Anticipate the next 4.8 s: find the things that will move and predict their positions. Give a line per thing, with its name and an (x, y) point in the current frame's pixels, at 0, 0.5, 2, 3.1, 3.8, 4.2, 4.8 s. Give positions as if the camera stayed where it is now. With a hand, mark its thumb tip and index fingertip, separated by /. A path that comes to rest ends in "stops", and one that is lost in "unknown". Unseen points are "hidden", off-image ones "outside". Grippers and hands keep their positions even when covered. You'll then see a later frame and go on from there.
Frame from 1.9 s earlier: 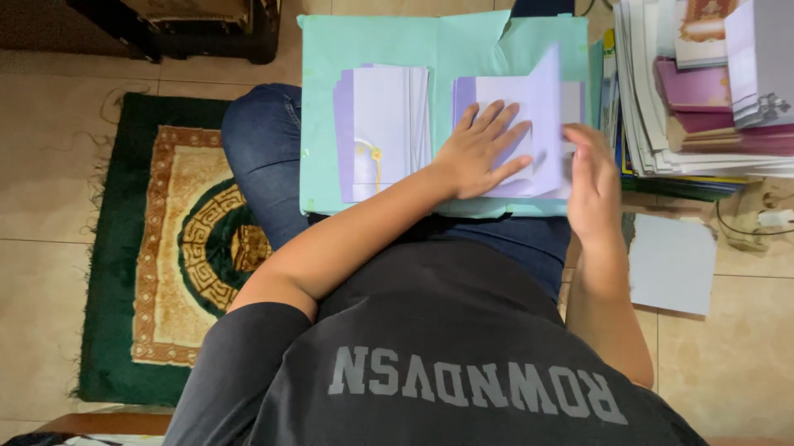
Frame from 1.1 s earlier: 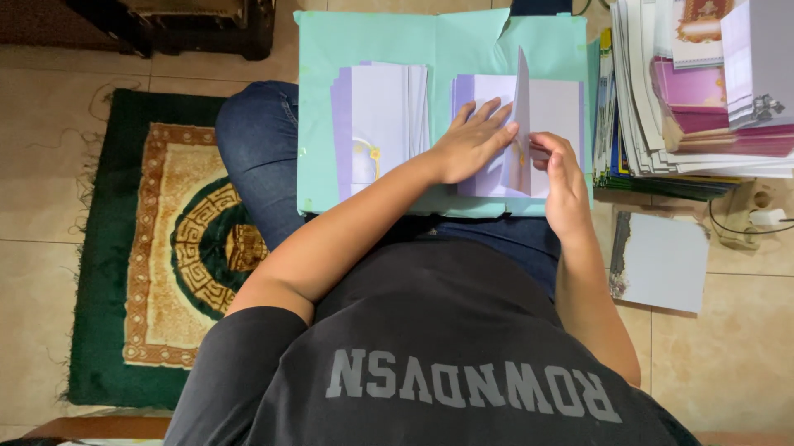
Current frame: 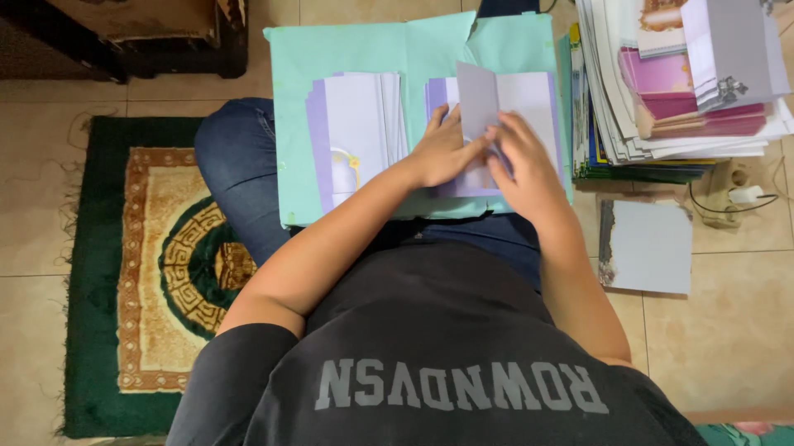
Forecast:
left hand: (495, 135)/(499, 125) (488, 124)/(500, 88) (486, 118)/(482, 77) (488, 123)/(485, 79) (487, 121)/(484, 77) (484, 121)/(480, 78) (481, 118)/(481, 77)
right hand: (491, 153)/(489, 129) (496, 155)/(486, 120) (503, 121)/(487, 87) (507, 137)/(499, 103) (508, 137)/(488, 105) (509, 146)/(493, 111) (503, 127)/(496, 90)

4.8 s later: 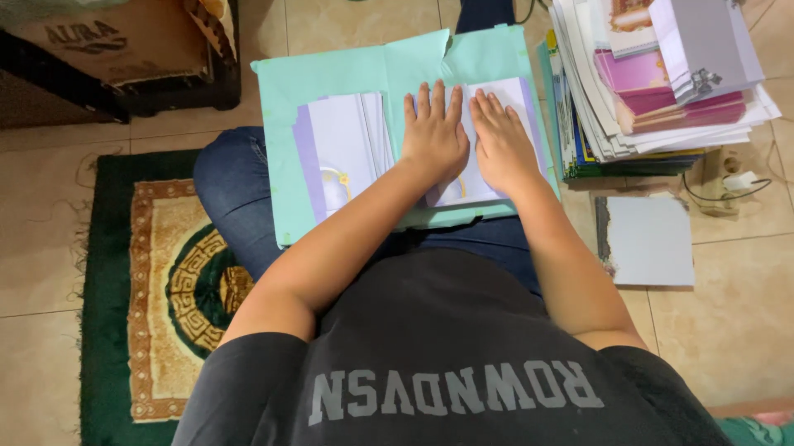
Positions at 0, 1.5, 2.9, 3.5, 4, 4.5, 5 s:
left hand: (459, 128)/(456, 90) (466, 113)/(460, 83) (464, 116)/(460, 80) (464, 127)/(450, 88) stops
right hand: (481, 135)/(471, 101) (486, 152)/(473, 119) (486, 151)/(475, 120) (473, 122)/(463, 89) (479, 143)/(469, 110) (484, 159)/(473, 124) (478, 134)/(463, 102)

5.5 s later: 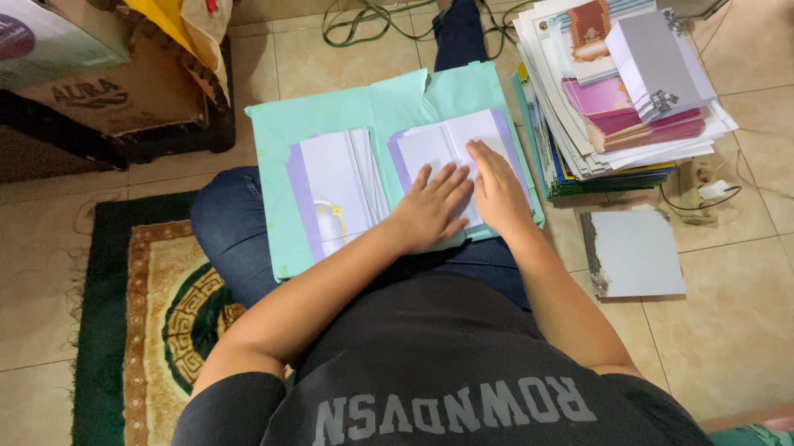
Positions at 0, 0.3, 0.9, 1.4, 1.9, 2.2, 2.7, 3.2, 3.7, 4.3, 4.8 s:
lavender and white invitation card: (431, 181) (428, 185) (336, 191) stops
lavender and white invitation card: (481, 139) (481, 139) (481, 139) (481, 139) (451, 159) (443, 155) (436, 161) (435, 165) (428, 168) (439, 170) (432, 171)
left hand: (466, 223)/(472, 180) (419, 229)/(457, 200) (411, 231)/(421, 194) (466, 186)/(456, 149) (466, 183)/(457, 151) (469, 163)/(458, 153) (467, 165)/(455, 153) (468, 168)/(457, 152) (440, 170)/(407, 116) (447, 152)/(444, 123) (445, 151)/(440, 121)
right hand: (483, 174)/(468, 145) (479, 173)/(465, 149) (478, 175)/(467, 154) (483, 176)/(485, 154) (513, 161)/(516, 149) (488, 172)/(469, 166) (501, 184)/(488, 167) (470, 210)/(450, 186) (466, 187)/(453, 160) (470, 180)/(450, 150) (470, 187)/(453, 158)

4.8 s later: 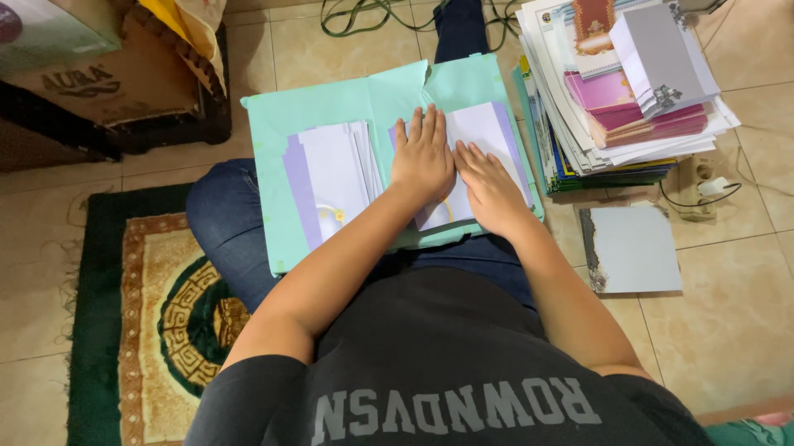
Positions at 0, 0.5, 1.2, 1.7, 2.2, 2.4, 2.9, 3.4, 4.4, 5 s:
left hand: (445, 147)/(440, 115) (447, 149)/(444, 116) (446, 149)/(444, 116) (446, 149)/(444, 117) (453, 156)/(455, 127) (451, 150)/(447, 119) (451, 161)/(448, 129) (447, 153)/(446, 123) (445, 155)/(436, 120) (456, 185)/(448, 147)
right hand: (470, 183)/(452, 154) (470, 180)/(457, 150) (470, 183)/(457, 152) (468, 170)/(453, 140) (467, 174)/(454, 143) (471, 184)/(457, 153) (467, 169)/(452, 137) (467, 171)/(447, 139) (471, 195)/(458, 164) (465, 167)/(448, 139)

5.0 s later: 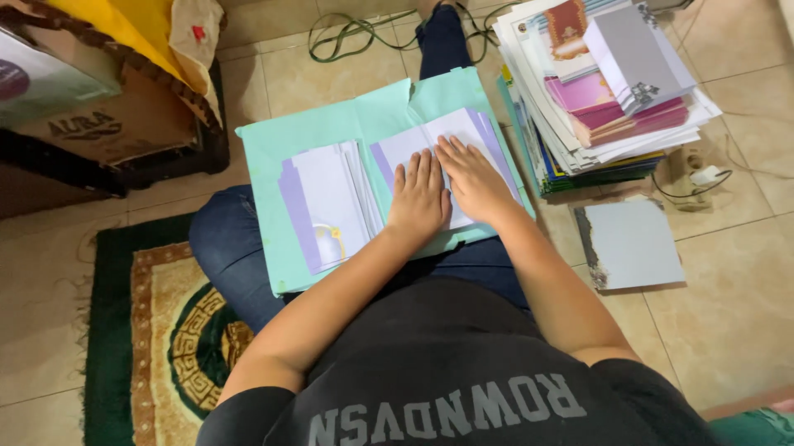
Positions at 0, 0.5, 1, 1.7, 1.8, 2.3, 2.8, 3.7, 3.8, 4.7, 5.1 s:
lavender and white invitation card: (419, 182) (406, 187) (332, 207) stops
lavender and white invitation card: hidden (451, 168) (451, 168) (451, 168) (451, 168) (455, 167) (431, 178) (410, 179) (409, 183) (420, 185) (416, 185)
left hand: (446, 193)/(436, 158) (430, 242)/(451, 202) (352, 259)/(368, 225) (457, 196)/(445, 156) (457, 195)/(445, 157) (458, 195)/(445, 157) (450, 170)/(445, 158) (416, 170)/(396, 135) (426, 176)/(387, 136) (439, 167)/(436, 135) (436, 162)/(428, 128)
right hand: (453, 176)/(434, 150) (471, 177)/(453, 160) (465, 179)/(454, 162) (479, 182)/(477, 167) (495, 181)/(498, 162) (497, 169)/(497, 157) (471, 187)/(456, 176) (447, 196)/(443, 166) (450, 194)/(440, 168) (461, 187)/(440, 159) (462, 188)/(440, 162)

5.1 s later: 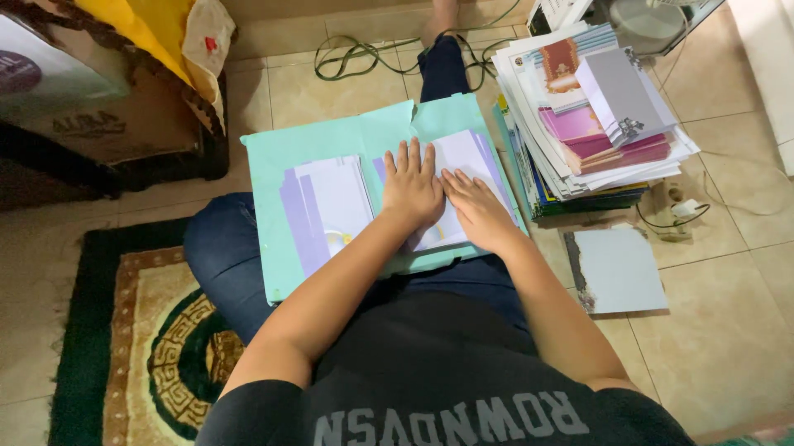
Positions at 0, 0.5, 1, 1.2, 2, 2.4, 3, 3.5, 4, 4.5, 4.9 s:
right hand: (458, 207)/(439, 180) (461, 211)/(444, 185) (455, 205)/(438, 180) (456, 205)/(438, 181) (452, 198)/(431, 172) (453, 199)/(430, 173) (449, 188)/(431, 161) (451, 194)/(436, 166) (461, 216)/(439, 191) (460, 213)/(442, 185) (449, 191)/(433, 163)

